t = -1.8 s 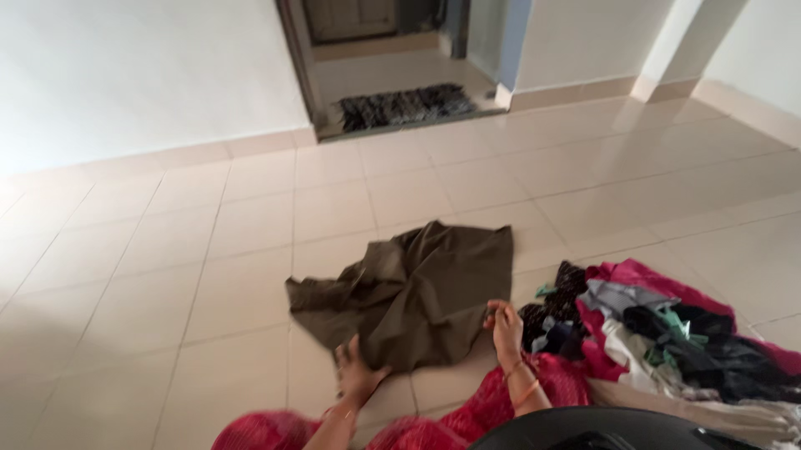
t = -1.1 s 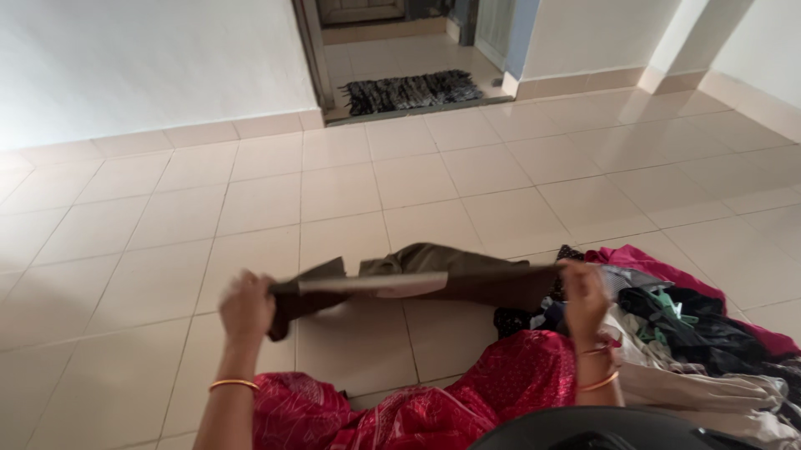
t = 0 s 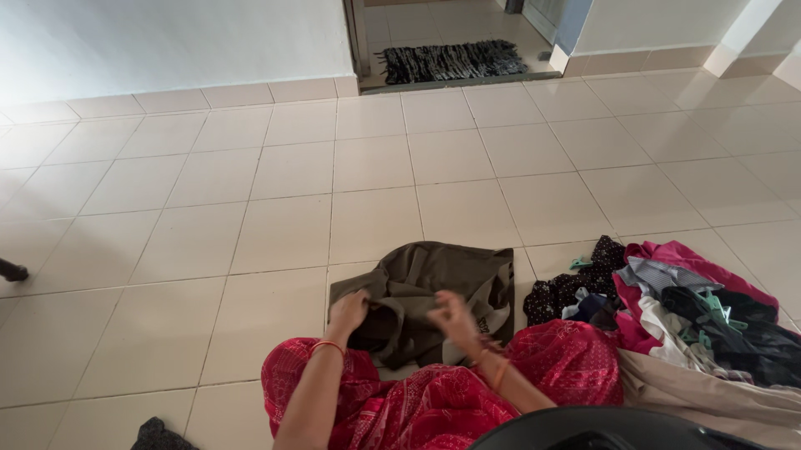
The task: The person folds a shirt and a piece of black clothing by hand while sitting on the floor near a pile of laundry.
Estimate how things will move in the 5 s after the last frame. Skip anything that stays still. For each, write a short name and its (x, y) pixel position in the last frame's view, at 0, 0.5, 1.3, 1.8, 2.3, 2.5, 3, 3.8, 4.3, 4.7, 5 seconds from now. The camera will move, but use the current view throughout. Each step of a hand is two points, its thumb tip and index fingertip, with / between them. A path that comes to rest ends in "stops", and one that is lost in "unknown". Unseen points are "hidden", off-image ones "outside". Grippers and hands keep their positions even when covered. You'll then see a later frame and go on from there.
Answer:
olive green shirt with white panel: (423, 297) (431, 295) (432, 295) (424, 294) (425, 298) (427, 300) (422, 298) (465, 293) (445, 300) (449, 305) (457, 302)
left hand: (366, 301)/(367, 295) (387, 303)/(387, 300) (364, 276)/(374, 282) (379, 286)/(385, 296) (375, 295)/(377, 292) (374, 292)/(379, 283) (400, 303)/(395, 294) (423, 306)/(430, 283) (373, 325)/(373, 322) (392, 337)/(401, 318) (407, 338)/(408, 329)
right hand: (432, 312)/(442, 293) (427, 318)/(425, 317) (450, 308)/(446, 297) (439, 310)/(441, 298) (435, 273)/(434, 267) (451, 271)/(450, 265) (433, 284)/(430, 277) (506, 224)/(510, 214) (426, 323)/(426, 295) (454, 345)/(453, 311) (475, 337)/(474, 310)

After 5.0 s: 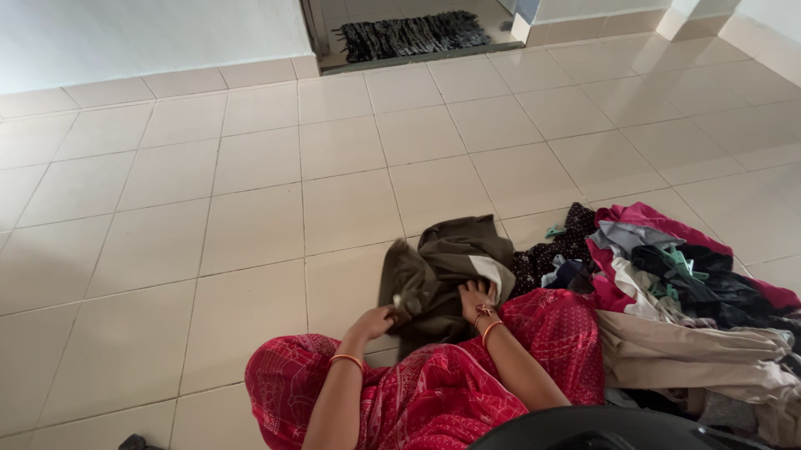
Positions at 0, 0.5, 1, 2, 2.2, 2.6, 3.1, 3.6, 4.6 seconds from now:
olive green shirt with white panel: (441, 280) (447, 276) (444, 274) (448, 275) (448, 272) (449, 272) (447, 273) (450, 278) (458, 275)
left hand: (394, 321)/(395, 312) (404, 315)/(402, 303) (392, 317)/(387, 309) (399, 313)/(397, 305) (405, 318)/(405, 313) (409, 314)/(408, 319) (398, 300)/(402, 303) (390, 268)/(391, 259) (404, 306)/(399, 299)
right hand: (461, 313)/(458, 287) (442, 301)/(434, 292) (451, 307)/(439, 296) (418, 333)/(416, 321) (414, 314)/(410, 302) (412, 315)/(410, 309) (412, 319)/(410, 316) (410, 344)/(407, 346) (420, 310)/(424, 304)

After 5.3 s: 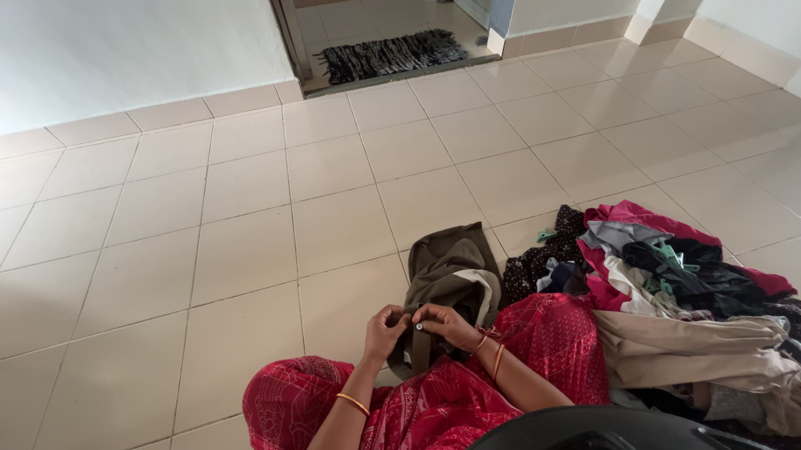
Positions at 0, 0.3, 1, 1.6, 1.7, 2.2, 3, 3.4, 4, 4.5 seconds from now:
left hand: (408, 317)/(406, 315) (408, 321)/(403, 319) (408, 322)/(407, 316) (412, 325)/(410, 322) (412, 326)/(410, 321) (409, 322)/(399, 316) (409, 322)/(408, 324) (411, 325)/(411, 319) (411, 329)/(412, 325) (416, 332)/(413, 328)

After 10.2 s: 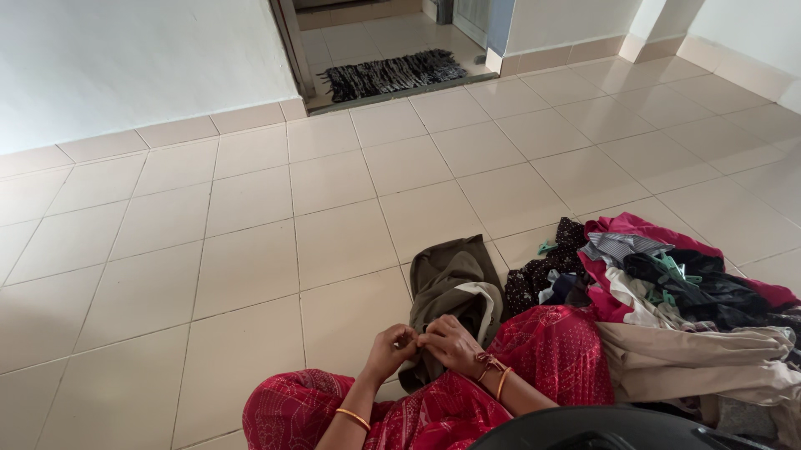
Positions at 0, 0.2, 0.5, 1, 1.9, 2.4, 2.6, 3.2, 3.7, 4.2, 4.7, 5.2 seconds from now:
left hand: (417, 343)/(416, 341) (418, 344)/(416, 343) (417, 346)/(415, 348) (429, 357)/(420, 339) (419, 344)/(415, 333) (418, 344)/(419, 341) (417, 341)/(418, 337) (418, 337)/(415, 337) (420, 339)/(419, 335) (412, 328)/(406, 320) (400, 316)/(398, 311) (395, 306)/(390, 300)
right hand: (427, 345)/(424, 343) (427, 348)/(424, 344) (424, 350)/(423, 344) (426, 344)/(425, 339) (425, 342)/(420, 335) (424, 345)/(419, 333) (422, 343)/(420, 334) (424, 334)/(426, 328) (425, 333)/(425, 328) (419, 330)/(416, 320) (407, 312)/(406, 307) (401, 304)/(401, 300)

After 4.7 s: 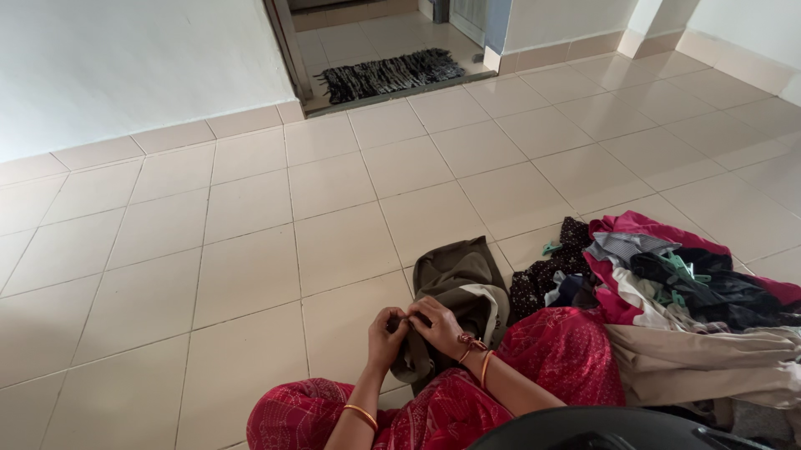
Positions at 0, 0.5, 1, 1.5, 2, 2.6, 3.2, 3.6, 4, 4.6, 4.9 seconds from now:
olive green shirt with white panel: (456, 297) (456, 296) (455, 292) (455, 293) (455, 294) (438, 312) (409, 308) (408, 317) (411, 318) (422, 318) (413, 321)
left hand: (405, 321)/(402, 316) (399, 311)/(394, 305) (403, 316)/(403, 309) (406, 325)/(411, 314) (413, 330)/(415, 327) (397, 335)/(377, 320) (325, 316)/(319, 298) (335, 324)/(336, 306) (394, 323)/(395, 315) (427, 350)/(423, 334) (295, 299)/(284, 291)
right hand: (412, 317)/(411, 312) (406, 309)/(406, 305) (417, 317)/(414, 315) (418, 326)/(415, 316) (416, 325)/(420, 325) (447, 301)/(448, 287) (470, 303)/(468, 288) (419, 362)/(414, 342) (441, 323)/(451, 311) (417, 406)/(404, 395) (447, 337)/(446, 328)

